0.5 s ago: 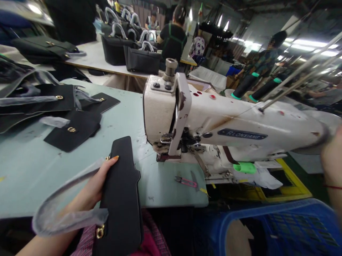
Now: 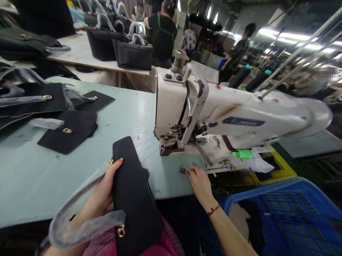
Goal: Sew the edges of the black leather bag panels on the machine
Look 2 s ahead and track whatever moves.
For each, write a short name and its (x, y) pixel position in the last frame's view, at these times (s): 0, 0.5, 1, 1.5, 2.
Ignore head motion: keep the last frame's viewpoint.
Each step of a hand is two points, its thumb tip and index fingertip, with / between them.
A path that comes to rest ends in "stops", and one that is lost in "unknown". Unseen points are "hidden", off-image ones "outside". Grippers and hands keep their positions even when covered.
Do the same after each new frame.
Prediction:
pink thread snips: (186, 172) (176, 157) (167, 155) (166, 167) (170, 174)
right hand: (191, 174)/(188, 172) (177, 161)/(175, 157) (164, 159)/(163, 156) (166, 170)/(164, 157) (166, 174)/(164, 177)

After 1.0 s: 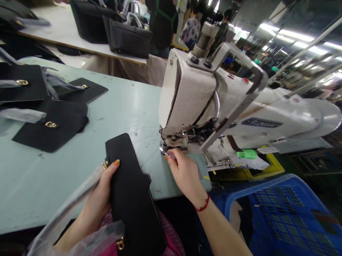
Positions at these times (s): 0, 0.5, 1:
pink thread snips: (170, 155) (169, 168) (175, 175)
right hand: (168, 159)/(166, 155) (169, 170)/(167, 156) (170, 176)/(167, 178)

